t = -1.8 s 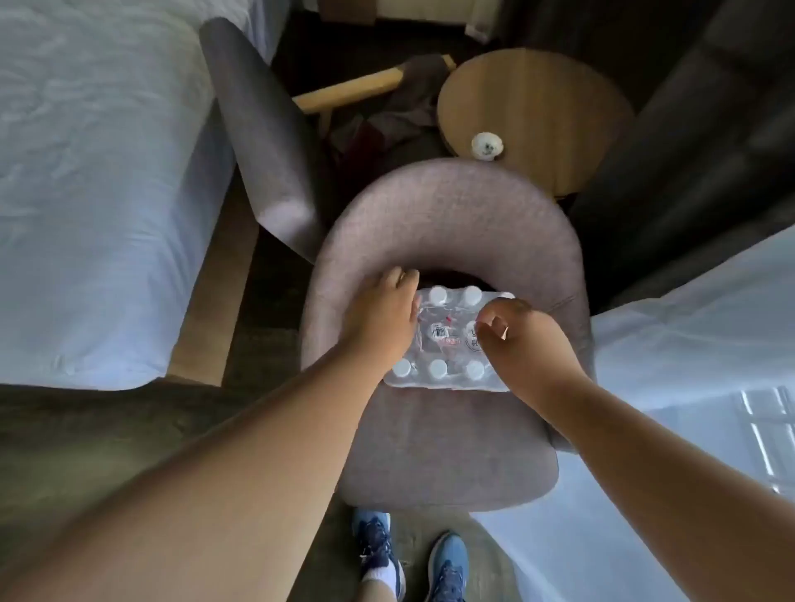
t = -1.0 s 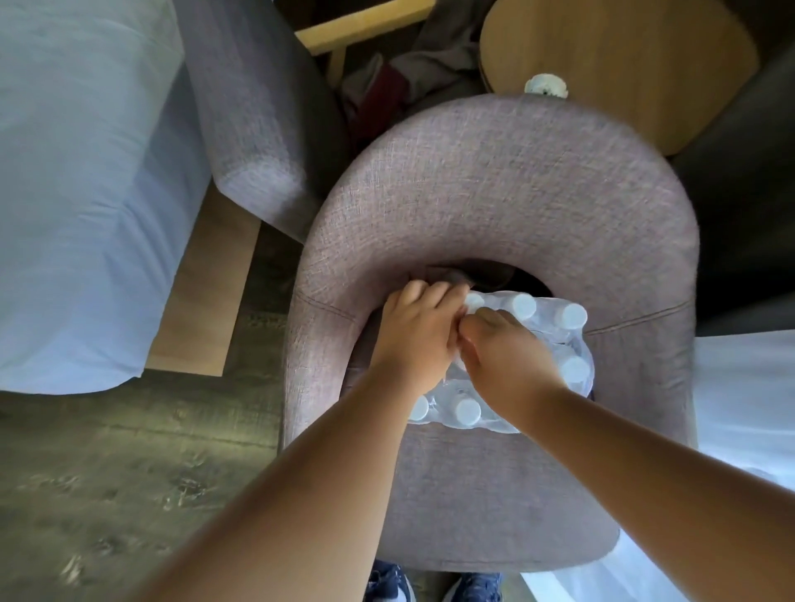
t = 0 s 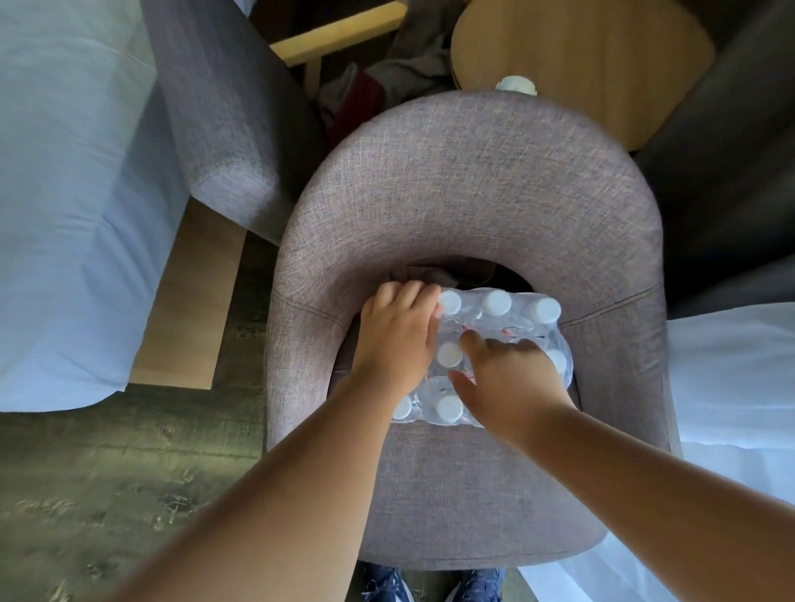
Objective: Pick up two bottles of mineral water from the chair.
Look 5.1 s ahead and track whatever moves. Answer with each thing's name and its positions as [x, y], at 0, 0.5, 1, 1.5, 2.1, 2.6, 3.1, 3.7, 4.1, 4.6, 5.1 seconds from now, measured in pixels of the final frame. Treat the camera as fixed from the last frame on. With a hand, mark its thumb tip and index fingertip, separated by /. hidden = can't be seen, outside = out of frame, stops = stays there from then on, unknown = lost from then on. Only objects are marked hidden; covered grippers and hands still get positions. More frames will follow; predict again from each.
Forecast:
clear water bottle with white cap and red-white label: [448, 357] [450, 354] [491, 286] [489, 288] [448, 272] [451, 275] [451, 276] [469, 282] [462, 276] [479, 107] hidden
clear water bottle with white cap and red-white label: [497, 356] [497, 356] [497, 356] [497, 356] [497, 356] [489, 356] [534, 278] [510, 315] [511, 301] [688, 68] hidden
clear plastic wrap of the bottle pack: [472, 357] [469, 355] [485, 369] [487, 357] stops
left hand: [430, 305]/[428, 300] [428, 309]/[429, 307] [422, 315]/[431, 299] [488, 317]/[479, 256] [483, 308]/[452, 279] [489, 307]/[455, 281] [490, 306]/[453, 278] [492, 323]/[466, 292] [495, 312]/[464, 282] [571, 81]/[535, 68] unknown
right hand: [453, 373]/[469, 346] [446, 371]/[453, 350] [498, 219]/[519, 221] [492, 231]/[509, 229] [513, 286]/[507, 301] [476, 348]/[489, 328] [546, 184]/[568, 210] [513, 223]/[510, 249] [493, 258]/[502, 281] outside/[638, 12] unknown

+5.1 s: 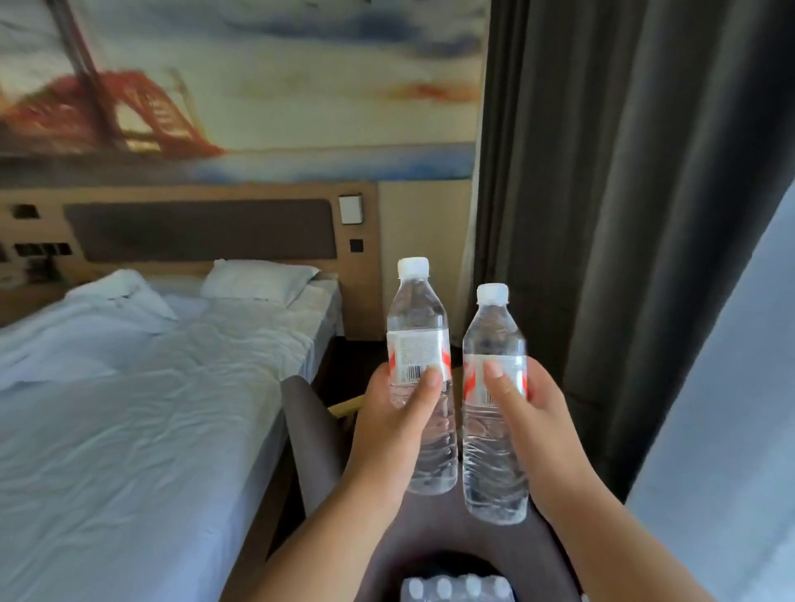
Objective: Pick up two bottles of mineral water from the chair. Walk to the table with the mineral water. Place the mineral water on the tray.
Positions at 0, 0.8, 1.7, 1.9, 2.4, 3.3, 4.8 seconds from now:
clear water bottle with white cap and red-white label: [421, 376] [347, 422] hidden hidden hidden hidden hidden
clear water bottle with white cap and red-white label: [494, 403] [420, 411] hidden hidden hidden hidden hidden
left hand: [441, 376]/[433, 357] [379, 403]/[371, 379] unknown
right hand: [485, 366]/[476, 365] [406, 356]/[399, 348] unknown

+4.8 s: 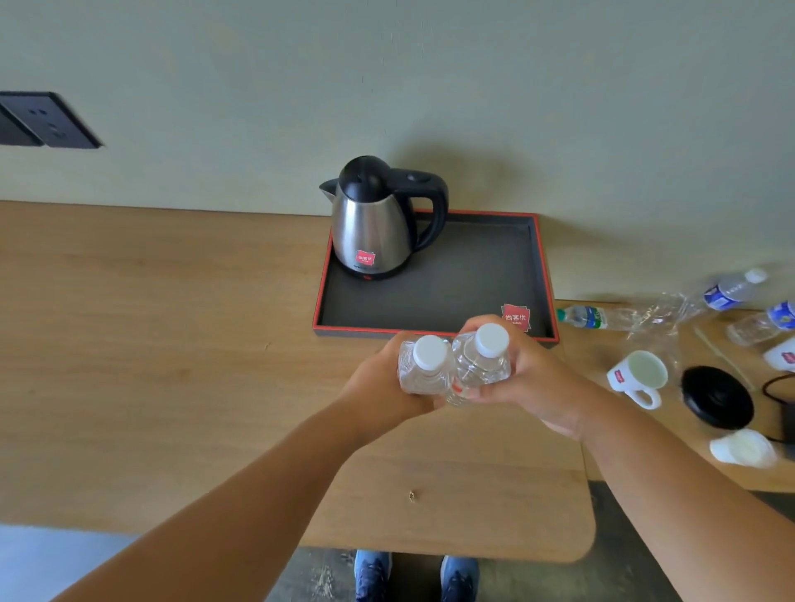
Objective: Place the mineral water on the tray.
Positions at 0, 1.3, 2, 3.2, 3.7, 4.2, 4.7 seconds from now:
clear water bottle with white cap and red-white label: [424, 370] [432, 382] [454, 342] [493, 181] stops
clear water bottle with white cap and red-white label: [478, 362] [487, 388] [519, 348] [533, 174] [527, 173] [529, 178] [530, 182]
left hand: [442, 401]/[435, 352] [440, 344]/[446, 315] [480, 279]/[480, 266] [500, 145]/[503, 135] [495, 140]/[499, 128] [508, 149]/[505, 122] [493, 148]/[506, 144]
right hand: [468, 400]/[460, 345] [514, 354]/[502, 351] [549, 293]/[539, 295] [551, 149]/[558, 149] [543, 142]/[548, 145] [533, 138]/[539, 140] [536, 133]/[545, 134]

